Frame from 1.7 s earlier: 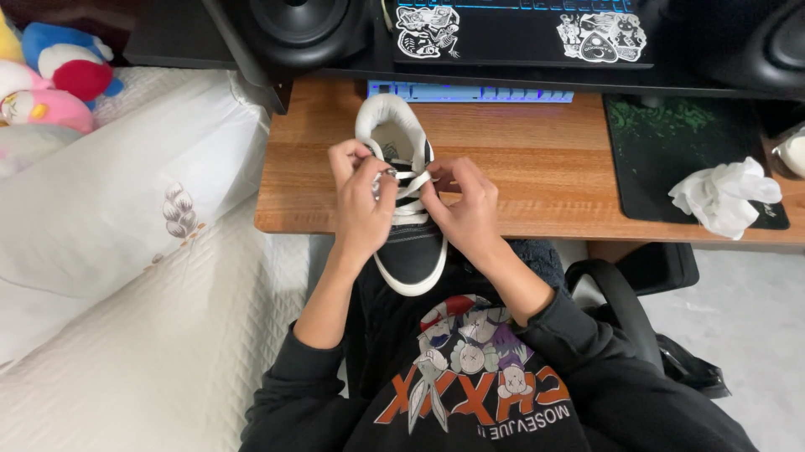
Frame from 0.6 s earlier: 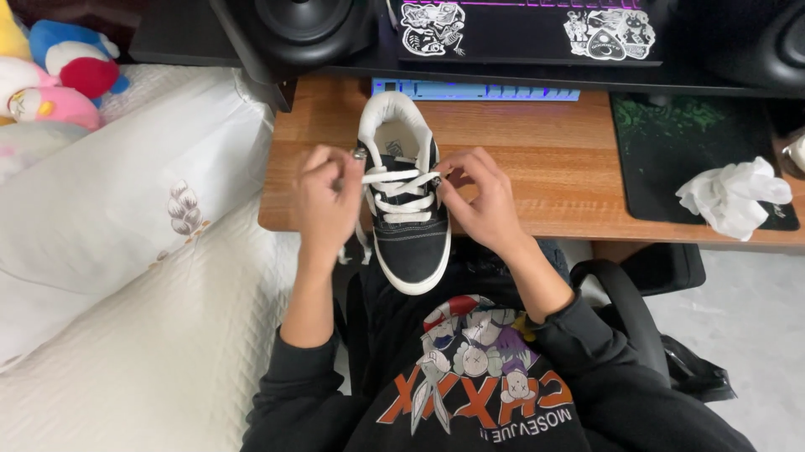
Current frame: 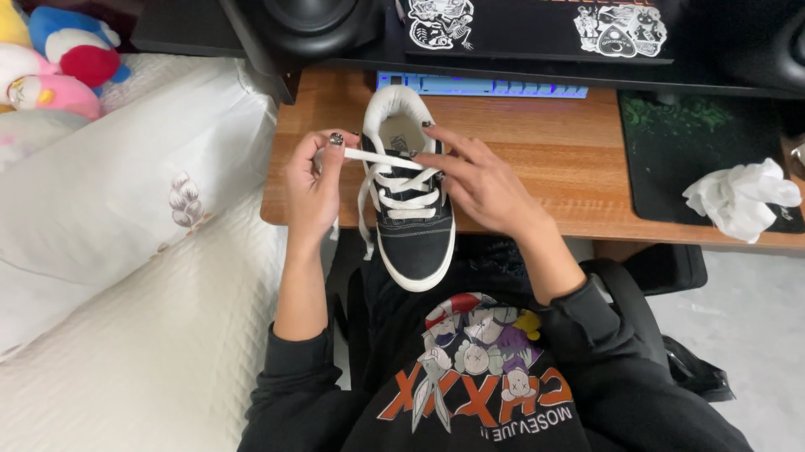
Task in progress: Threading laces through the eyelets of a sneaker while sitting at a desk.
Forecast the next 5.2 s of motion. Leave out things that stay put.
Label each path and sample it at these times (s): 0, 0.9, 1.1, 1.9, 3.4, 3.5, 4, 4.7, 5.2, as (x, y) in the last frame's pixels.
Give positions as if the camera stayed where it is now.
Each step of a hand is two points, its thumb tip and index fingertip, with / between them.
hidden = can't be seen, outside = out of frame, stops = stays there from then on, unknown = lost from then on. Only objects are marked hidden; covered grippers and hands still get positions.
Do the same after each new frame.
white shoelace: (392, 175) (392, 169) (393, 169) (398, 209) (419, 220) (419, 221) (446, 179) (417, 195) (437, 205)
left hand: (338, 136)/(351, 147) (314, 132)/(329, 141) (311, 131)/(325, 138) (390, 218)/(399, 212) (428, 236)/(404, 251) (423, 239)/(404, 254) (384, 200)/(362, 194) (403, 254)/(400, 261) (377, 206)/(393, 196)
right hand: (444, 173)/(415, 155) (437, 172)/(424, 157) (443, 165)/(426, 157) (404, 223)/(390, 208) (440, 235)/(434, 229) (446, 233)/(441, 234) (585, 131)/(586, 134) (398, 231)/(390, 199) (462, 239)/(437, 221)

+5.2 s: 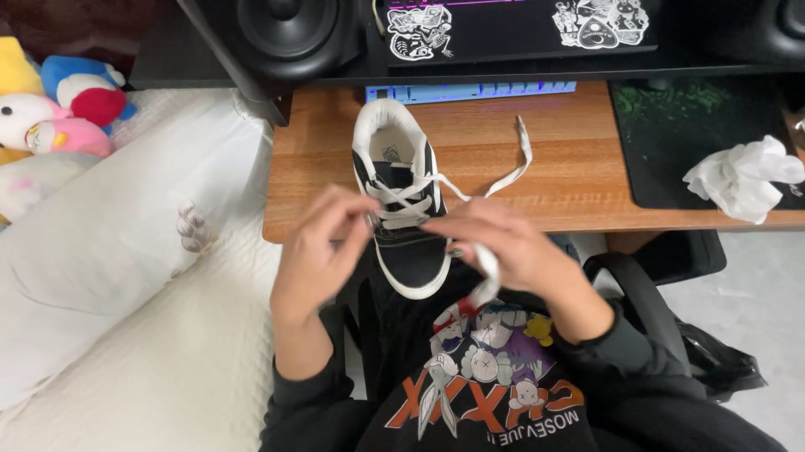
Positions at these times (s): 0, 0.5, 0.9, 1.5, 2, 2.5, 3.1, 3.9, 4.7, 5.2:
white shoelace: (424, 213) (447, 202) (466, 216) (462, 211) (450, 196) (439, 190) (444, 218) (444, 201) (439, 198) (441, 206)
left hand: (367, 219)/(382, 209) (401, 202)/(410, 196) (416, 221)/(423, 219) (407, 218)/(416, 222) (368, 202)/(376, 218) (353, 200)/(358, 216) (388, 185)/(397, 197) (416, 187)/(408, 177) (431, 183)/(421, 162) (434, 196)/(424, 168)
right hand: (451, 245)/(426, 229) (527, 216)/(510, 218) (591, 214)/(599, 205) (626, 178)/(604, 178) (615, 150)/(610, 119) (535, 176)/(530, 148) (566, 139)/(548, 126) (447, 145)/(449, 134) (440, 151)/(442, 140) (439, 161)/(444, 151)

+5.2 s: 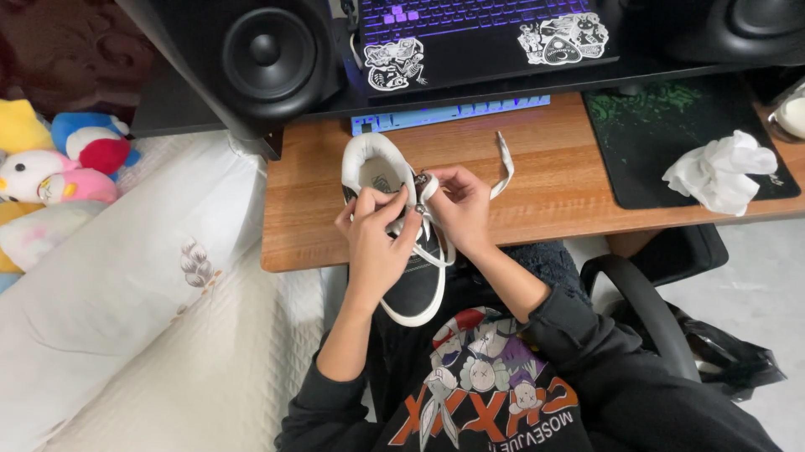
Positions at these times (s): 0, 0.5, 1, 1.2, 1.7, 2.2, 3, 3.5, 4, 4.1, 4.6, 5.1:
white shoelace: (428, 222) (414, 223) (413, 223) (414, 223) (411, 224) (410, 224) (409, 222) (409, 224) (409, 225) (411, 226) (411, 227) (404, 223)
left hand: (418, 213)/(407, 188) (391, 207)/(395, 190) (390, 200)/(396, 191) (392, 198)/(398, 189) (392, 195)/(392, 180) (383, 196)/(393, 186) (389, 195)/(390, 186) (386, 198)/(382, 197) (377, 198)/(375, 197) (379, 197)/(378, 195) (385, 194)/(381, 198) (354, 193)/(362, 203)
right hand: (421, 180)/(426, 170) (408, 186)/(410, 178) (416, 184)/(414, 181) (417, 184)/(415, 183) (413, 188)/(405, 186) (418, 185)/(415, 177) (410, 189)/(408, 182) (395, 198)/(386, 182) (392, 189)/(382, 185) (394, 190)/(381, 184) (404, 187)/(383, 184) (406, 183)/(386, 183)

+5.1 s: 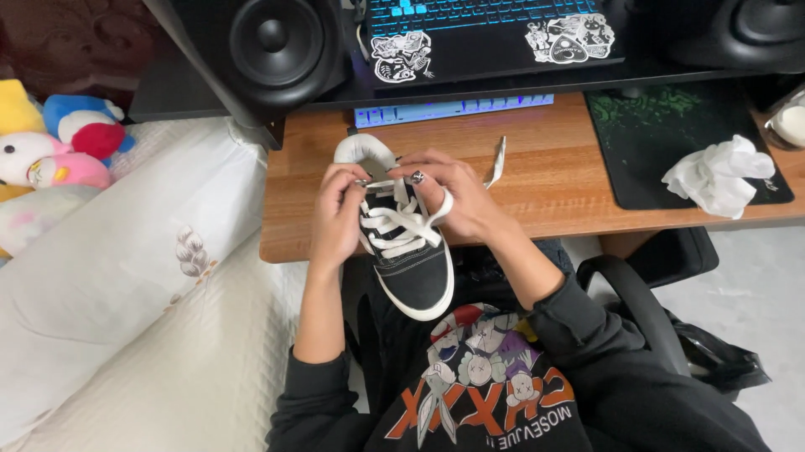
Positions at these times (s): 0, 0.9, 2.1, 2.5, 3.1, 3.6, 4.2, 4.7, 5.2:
white shoelace: (410, 216) (393, 204) (412, 199) (413, 196) (414, 201) (411, 200) stops
left hand: (361, 184)/(368, 194) (268, 190)/(279, 191) (378, 185)/(377, 192) (387, 188)/(391, 181) (388, 194)/(390, 198) (382, 183)/(391, 192) (392, 184)/(394, 180) (390, 184)/(387, 188) (383, 181)/(386, 185)
right hand: (415, 175)/(394, 175) (411, 175)/(392, 177) (430, 169)/(423, 169) (430, 167)/(429, 158) (419, 176)/(418, 160) (435, 169)/(455, 167) (440, 174)/(452, 172) (442, 168)/(433, 154) (447, 163)/(437, 156)

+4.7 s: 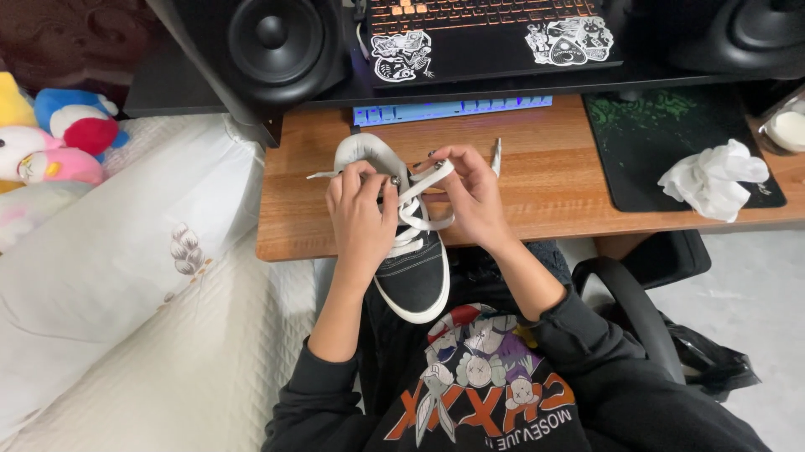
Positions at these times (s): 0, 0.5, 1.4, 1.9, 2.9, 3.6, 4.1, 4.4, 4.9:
white shoelace: (414, 196) (412, 193) (402, 196) stops
left hand: (390, 183)/(387, 188) (383, 180)/(386, 184) (354, 176)/(362, 176) (340, 185)/(345, 182) (374, 177)/(360, 166) (381, 176)/(381, 176) (364, 174)/(370, 173) (354, 175)/(358, 174) (382, 181)/(373, 177)
right hand: (443, 168)/(434, 154) (448, 163)/(437, 156) (430, 163)/(423, 158) (421, 172)/(419, 163) (420, 172)/(416, 163) stops

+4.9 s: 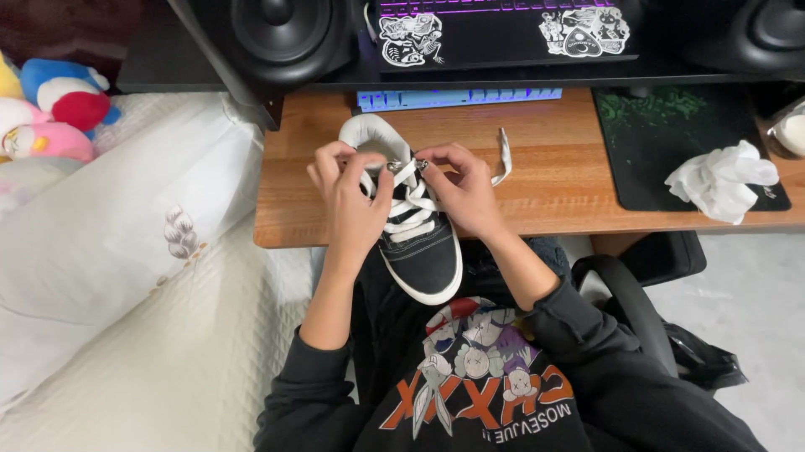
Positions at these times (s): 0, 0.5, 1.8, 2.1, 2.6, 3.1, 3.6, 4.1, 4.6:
white shoelace: (405, 188) (402, 188) (397, 191) (408, 193) (427, 194) (461, 235) (457, 232) (423, 208) (414, 204)
left hand: (388, 169)/(379, 165) (372, 164)/(368, 163) (365, 172)/(357, 163) (358, 159)/(355, 163) (342, 162)/(335, 155) (461, 230)/(465, 220) (450, 220)/(460, 216) (461, 273)/(473, 262) (458, 262)/(451, 272)
right hand: (423, 167)/(417, 154) (436, 169)/(435, 156) (419, 217)/(434, 177) (485, 233)/(481, 245) (595, 286)/(580, 296) (665, 405)/(624, 372) (770, 449)/outside (488, 292)/(469, 297) (492, 285)/(474, 295)

